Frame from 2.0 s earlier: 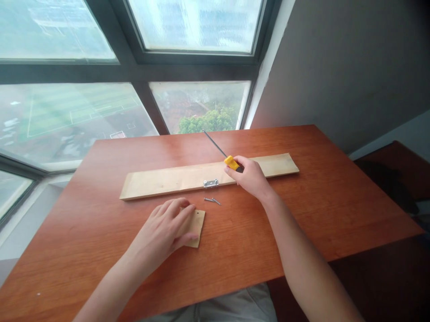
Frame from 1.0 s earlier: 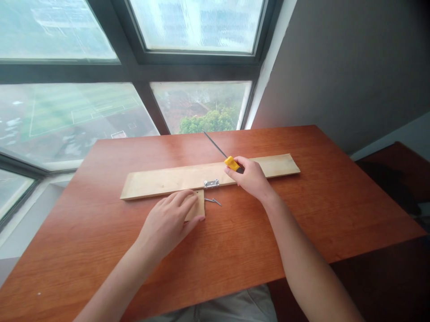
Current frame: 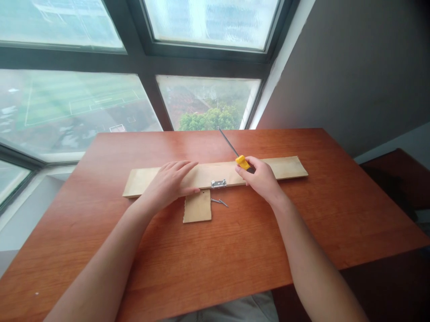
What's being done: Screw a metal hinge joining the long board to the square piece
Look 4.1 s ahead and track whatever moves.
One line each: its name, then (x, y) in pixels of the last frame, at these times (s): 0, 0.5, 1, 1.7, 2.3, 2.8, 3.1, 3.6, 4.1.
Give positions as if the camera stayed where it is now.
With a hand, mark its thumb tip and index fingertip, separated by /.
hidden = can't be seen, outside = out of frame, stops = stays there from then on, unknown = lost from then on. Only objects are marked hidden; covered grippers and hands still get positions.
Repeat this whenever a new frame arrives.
yellow and black screwdriver: (241, 159) (241, 159) (240, 160) (261, 153) (243, 167) (243, 165) (242, 167) (230, 166) (224, 160)
left hand: (201, 189)/(198, 164) (201, 191)/(198, 166) (202, 190)/(199, 169) (202, 182)/(202, 171) stops
right hand: (237, 167)/(239, 169) (238, 168)/(239, 169) (238, 169)/(237, 168) (269, 151)/(274, 130) (241, 157)/(248, 150) (241, 154)/(248, 149) (238, 158)/(246, 151) (216, 149)/(231, 144) (215, 138)/(224, 128)

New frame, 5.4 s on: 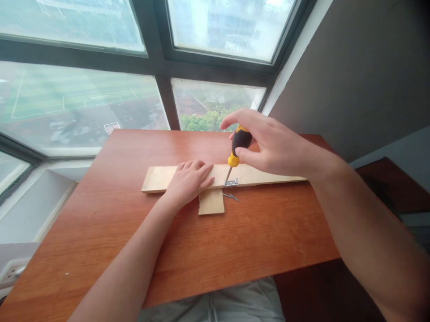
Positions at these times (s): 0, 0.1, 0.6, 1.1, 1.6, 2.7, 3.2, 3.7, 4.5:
yellow and black screwdriver: (236, 154) (236, 153) (238, 153) (237, 153) (261, 146) (267, 150) (258, 152) (256, 151) (254, 153)
right hand: (238, 147)/(222, 134) (240, 149)/(223, 137) (242, 151)/(226, 138) (237, 148)/(228, 129) (262, 134)/(264, 125) (272, 138)/(277, 132) (259, 146)/(254, 132) (257, 136)/(247, 122) (253, 141)/(245, 125)

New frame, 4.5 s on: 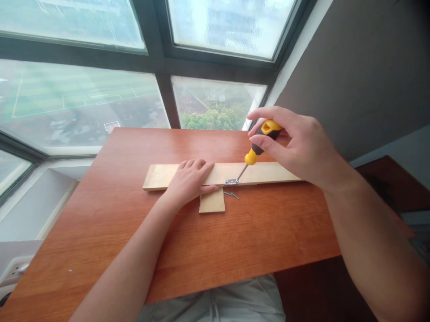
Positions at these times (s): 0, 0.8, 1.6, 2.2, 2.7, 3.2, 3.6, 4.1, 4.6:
yellow and black screwdriver: (256, 150) (256, 151) (256, 151) (258, 150) (262, 151) (259, 150) (253, 147) (244, 138) (241, 137)
long wooden board with metal hinge: (230, 174) (230, 173) (230, 174) (230, 174) (230, 174) (230, 174) (231, 174) (219, 167) (219, 167)
small square wooden piece: (212, 199) (212, 199) (212, 199) (212, 199) (212, 199) (212, 199) (212, 199) (203, 193) (203, 192)
left hand: (217, 187)/(214, 165) (217, 187)/(214, 165) (217, 187)/(215, 166) (218, 187)/(215, 166) (217, 187)/(215, 166) (218, 187)/(215, 166) (216, 187)/(214, 166) (207, 180)/(203, 160) (207, 180)/(204, 159)
right hand: (255, 139)/(246, 122) (260, 143)/(245, 121) (265, 125)/(256, 125) (280, 133)/(260, 123) (277, 142)/(266, 131) (275, 137)/(259, 127) (276, 132)/(253, 127) (238, 129)/(241, 106) (233, 132)/(236, 100)

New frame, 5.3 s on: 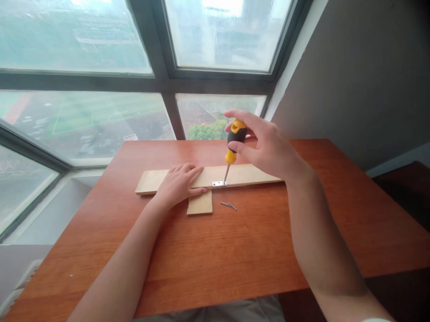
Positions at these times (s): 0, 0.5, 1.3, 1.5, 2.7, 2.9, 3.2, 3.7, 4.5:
right hand: (234, 144)/(222, 117) (231, 144)/(225, 120) (235, 142)/(224, 115) (235, 145)/(225, 115) (224, 144)/(224, 124) (228, 148)/(222, 123) (223, 146)/(220, 124) (227, 146)/(218, 122) (233, 142)/(222, 119)

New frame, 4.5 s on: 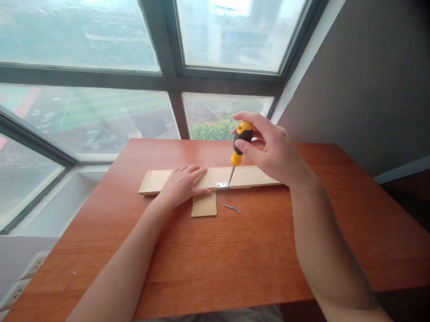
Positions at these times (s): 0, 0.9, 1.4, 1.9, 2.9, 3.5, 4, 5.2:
right hand: (242, 144)/(232, 120) (245, 154)/(231, 125) (240, 150)/(231, 125) (240, 150)/(234, 124) (237, 150)/(236, 123) (241, 155)/(236, 127) (241, 153)/(236, 128) (234, 146)/(240, 132)

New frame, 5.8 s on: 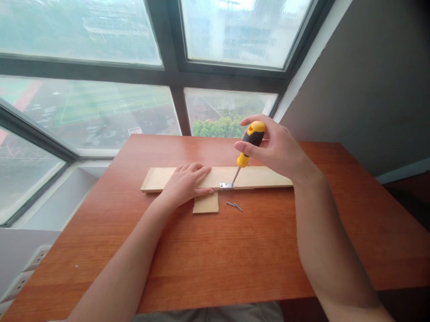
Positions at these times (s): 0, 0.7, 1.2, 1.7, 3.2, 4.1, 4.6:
right hand: (235, 150)/(240, 129) (242, 152)/(237, 123) (241, 146)/(242, 121) (240, 142)/(243, 120) (239, 144)/(243, 118) (246, 144)/(242, 124) (238, 141)/(248, 123)

